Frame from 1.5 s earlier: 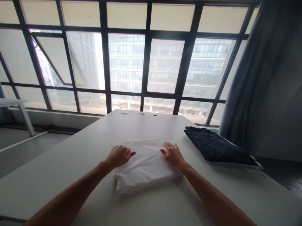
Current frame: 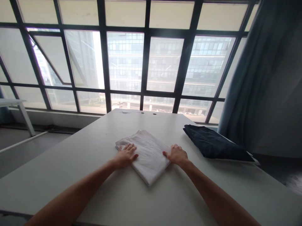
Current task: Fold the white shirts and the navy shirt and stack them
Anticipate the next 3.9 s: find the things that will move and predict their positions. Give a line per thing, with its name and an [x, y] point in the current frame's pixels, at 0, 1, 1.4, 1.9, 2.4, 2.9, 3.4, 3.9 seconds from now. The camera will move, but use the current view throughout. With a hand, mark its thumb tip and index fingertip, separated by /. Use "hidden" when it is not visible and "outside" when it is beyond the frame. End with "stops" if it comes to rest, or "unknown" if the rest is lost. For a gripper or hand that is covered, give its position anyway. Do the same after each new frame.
white shirt: [147, 155] [157, 161] [183, 129] [214, 137] stops
left hand: [136, 152]/[135, 146] [133, 151]/[130, 143] [133, 153]/[131, 146] [133, 152]/[131, 146] [144, 146]/[143, 141] [144, 145]/[142, 140] [144, 146]/[143, 141] [142, 155]/[142, 149]
right hand: [164, 151]/[171, 149] [172, 144]/[174, 144] [191, 110]/[194, 109] [182, 140]/[186, 134] [148, 144]/[150, 140] [147, 144]/[151, 140] [148, 145]/[150, 141] [196, 141]/[200, 135]

